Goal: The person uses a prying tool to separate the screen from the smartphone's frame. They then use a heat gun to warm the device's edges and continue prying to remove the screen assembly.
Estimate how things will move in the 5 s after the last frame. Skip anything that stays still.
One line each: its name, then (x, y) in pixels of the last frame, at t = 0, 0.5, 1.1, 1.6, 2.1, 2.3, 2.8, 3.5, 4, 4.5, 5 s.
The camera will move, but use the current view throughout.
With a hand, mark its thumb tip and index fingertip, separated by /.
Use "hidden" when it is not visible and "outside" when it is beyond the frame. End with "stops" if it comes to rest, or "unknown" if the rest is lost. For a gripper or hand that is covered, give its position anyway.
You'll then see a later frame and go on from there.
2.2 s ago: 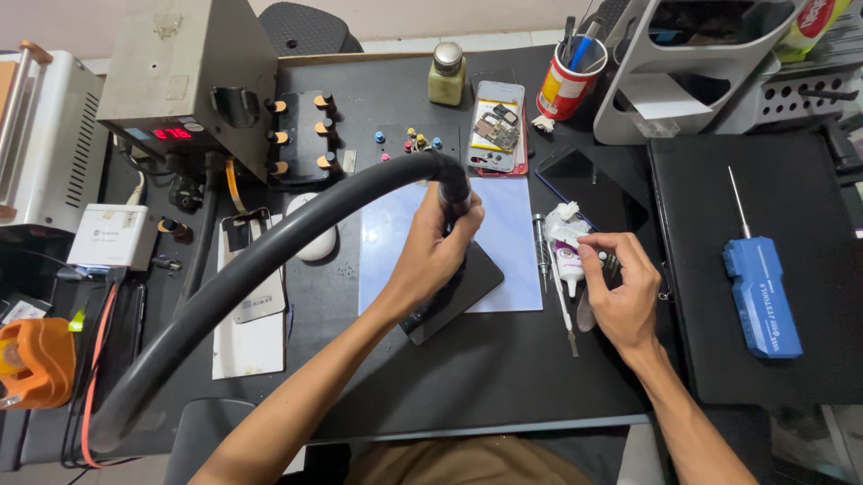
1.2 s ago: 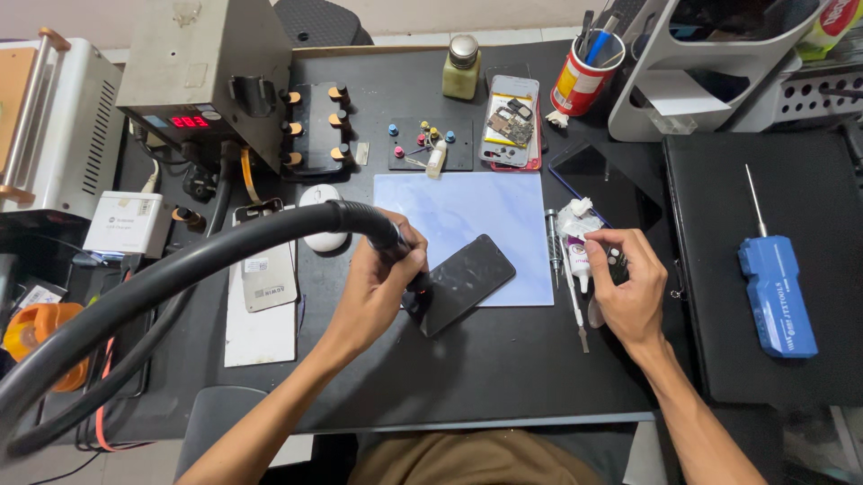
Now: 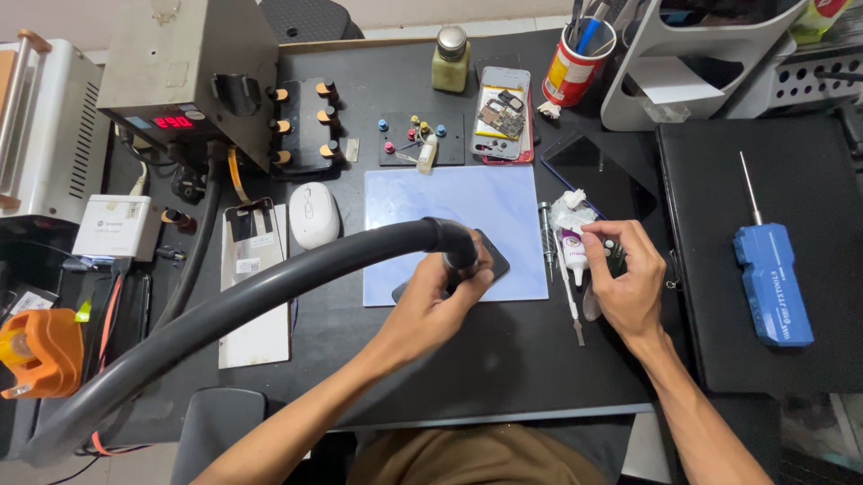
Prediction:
black hot air gun with hose: (461, 255) (499, 232) (499, 198) (485, 183) (463, 182) (450, 188) (418, 212) (390, 248) (394, 281) (402, 297) (430, 278)
left hand: (491, 277)/(483, 271) (522, 253)/(515, 250) (527, 218)/(520, 213) (512, 201)/(503, 196) (491, 193)/(482, 182) (477, 199)/(470, 189) (448, 222)/(439, 214) (417, 257)/(407, 243) (419, 294)/(410, 279) (431, 315)/(421, 297) (460, 296)/(453, 286)

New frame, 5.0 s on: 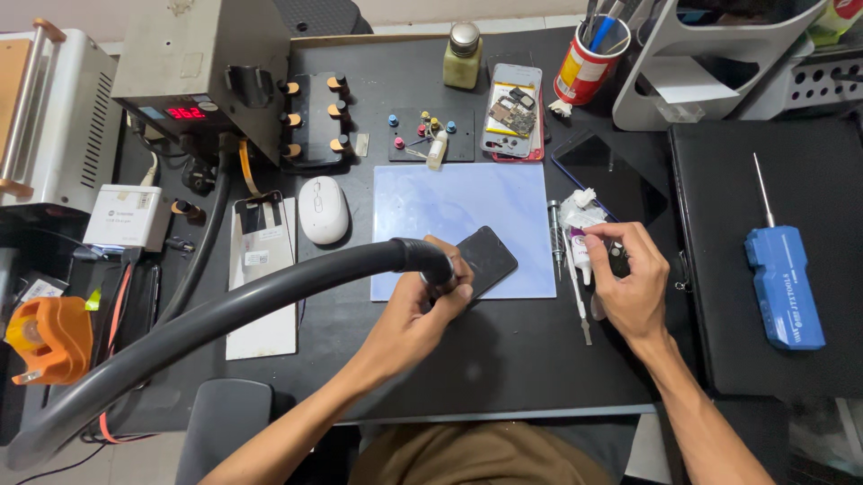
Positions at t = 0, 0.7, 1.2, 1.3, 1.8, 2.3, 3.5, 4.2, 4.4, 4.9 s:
black hot air gun with hose: (438, 272) (482, 243) (511, 224) (514, 220) (516, 196) (497, 171) (437, 191) (437, 194) (450, 189) (486, 175)
left hand: (468, 291)/(461, 281) (510, 265)/(501, 264) (533, 247)/(524, 243) (537, 242)/(528, 239) (541, 221)/(534, 211) (523, 191)/(514, 183) (462, 208)/(458, 197) (463, 213)/(458, 202) (477, 204)/(470, 193) (513, 195)/(502, 188)

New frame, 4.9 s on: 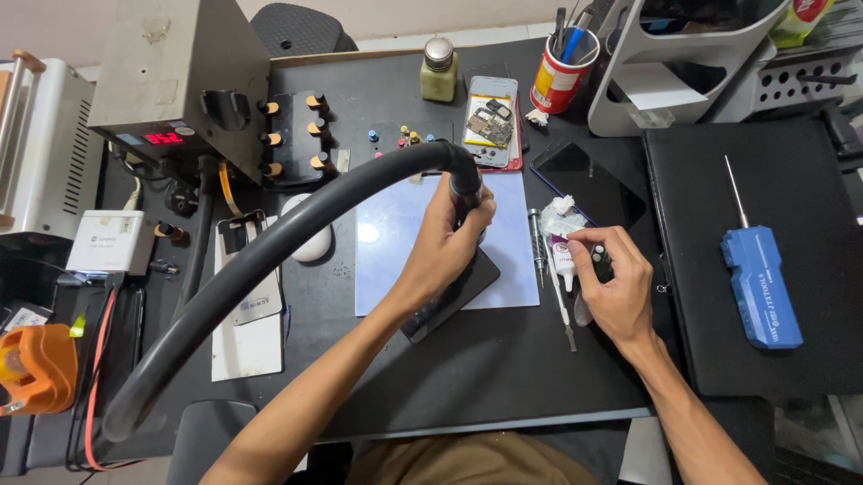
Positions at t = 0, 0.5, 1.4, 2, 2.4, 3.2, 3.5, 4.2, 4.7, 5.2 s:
black hot air gun with hose: (465, 187) (494, 203) (468, 240) (435, 261) (398, 256) (387, 232) (358, 225) (292, 231) (415, 214) (499, 208)
black smartphone: (452, 291) (452, 291) (452, 291) (452, 291) (452, 291) (425, 288) (423, 285) (434, 259) (444, 260) (444, 260)
left hand: (493, 206)/(482, 199) (520, 226)/(513, 220) (494, 266)/(487, 254) (464, 283)/(458, 269) (424, 266)/(416, 253) (417, 241)/(405, 225) (391, 233)/(375, 216) (315, 220)/(291, 208) (448, 230)/(439, 210) (525, 234)/(518, 227)
right hand: (570, 244)/(574, 237) (571, 244)/(575, 239) (571, 243)/(574, 237) (564, 245)/(568, 238) (483, 309)/(473, 237) (466, 310)/(452, 240) (464, 307)/(460, 232) (470, 287)/(487, 218) (494, 289)/(510, 223) (557, 262)/(567, 238)

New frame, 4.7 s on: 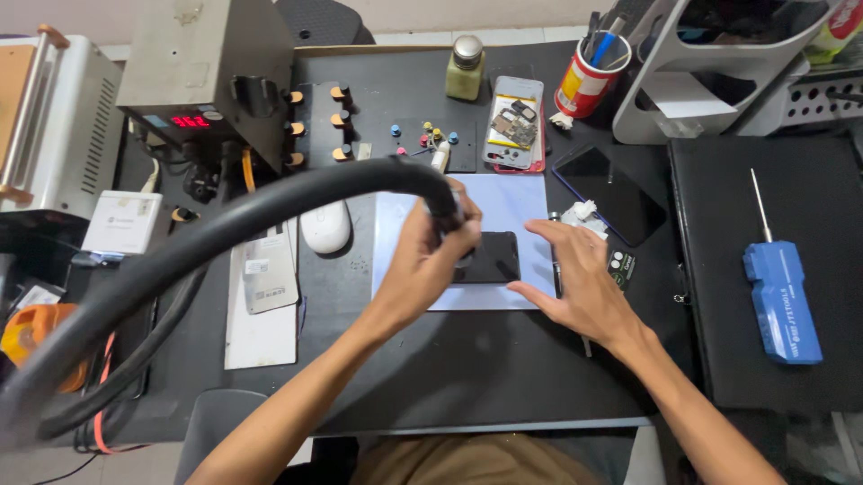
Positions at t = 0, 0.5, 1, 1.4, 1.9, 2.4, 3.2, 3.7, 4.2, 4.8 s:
black hot air gun with hose: (445, 210) (527, 209) (544, 204) (544, 183) (529, 163) (490, 163) (418, 165) (434, 165) (500, 161) (529, 187)
left hand: (477, 228)/(469, 208) (552, 237)/(545, 229) (564, 233)/(561, 223) (565, 210)/(565, 190) (551, 192)/(548, 173) (516, 187)/(507, 180) (443, 182)/(436, 175) (459, 183)/(450, 173) (524, 186)/(520, 153) (554, 215)/(552, 198)
right hand: (514, 291)/(535, 226) (578, 268)/(590, 244) (581, 265)/(588, 246) (580, 267)/(588, 248) stops

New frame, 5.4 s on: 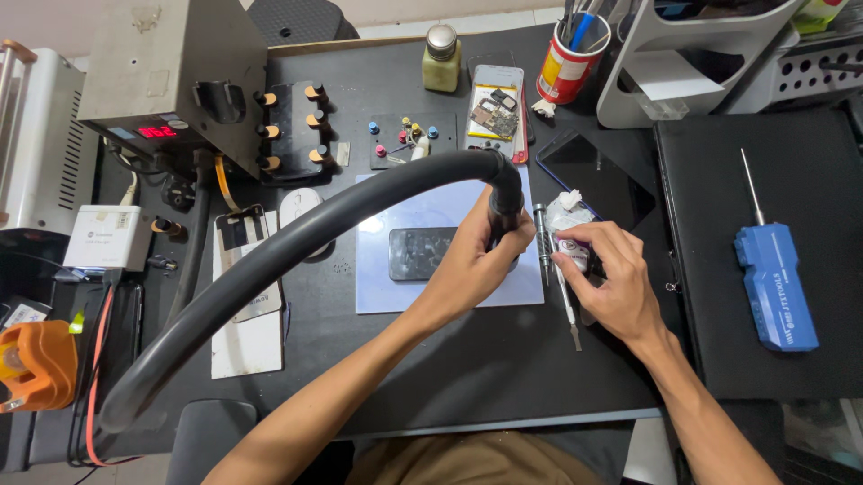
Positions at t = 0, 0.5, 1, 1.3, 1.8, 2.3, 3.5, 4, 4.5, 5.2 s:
black hot air gun with hose: (506, 202) (486, 208) (465, 215) (445, 218) (422, 218) (394, 223) (361, 146) (302, 60) (225, 104) (222, 105)
left hand: (533, 229)/(526, 218) (511, 235)/(505, 228) (492, 236)/(485, 228) (474, 236)/(465, 229) (452, 237)/(442, 226) (421, 236)/(412, 222) (274, 271)/(283, 224) (16, 482)/(90, 409) (63, 399)/(80, 383) (279, 332)/(255, 332)
right hand: (556, 260)/(562, 238) (555, 260)/(560, 239) (555, 261)/(560, 240) (554, 261)/(560, 240) (552, 261)/(557, 240) (553, 261)/(558, 240) (335, 222)/(325, 208) (266, 154)/(268, 134) (219, 184)/(224, 174) (393, 282)/(392, 262)

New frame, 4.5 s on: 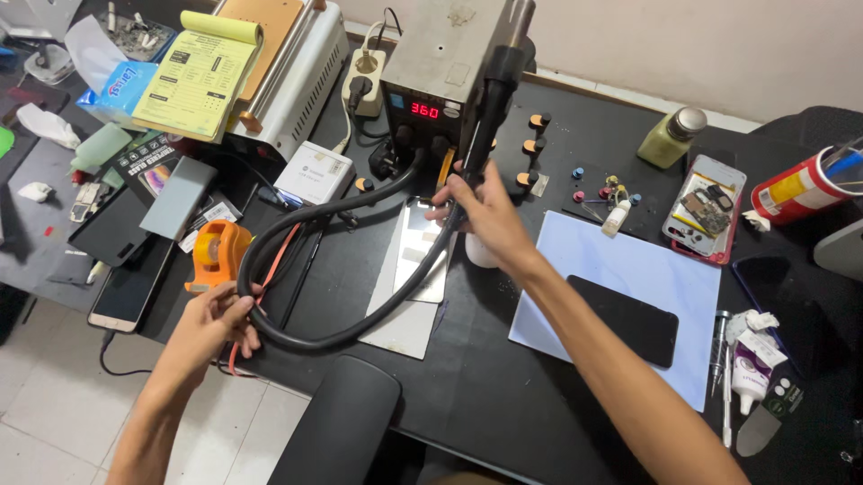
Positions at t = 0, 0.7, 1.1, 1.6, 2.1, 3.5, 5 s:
black smartphone: (623, 321) (623, 321) (623, 321) (624, 318) (652, 302) (602, 371) (602, 364)
flat metal prying tool with black label: (770, 418) (770, 418) (770, 418) (803, 418) (791, 412) outside (676, 469)
left hand: (251, 300)/(262, 292) (461, 330)/(439, 320) (636, 374)/(685, 334) (640, 359)/(707, 313) (684, 331)/(680, 258) (630, 400)/(625, 356) (615, 394)/(623, 356)
right hand: (456, 179)/(457, 171) (589, 334)/(591, 314) (783, 439)/(821, 431) (781, 443)/(841, 426) (782, 440)/(834, 423) (676, 417)/(701, 415) (654, 419)/(668, 399)

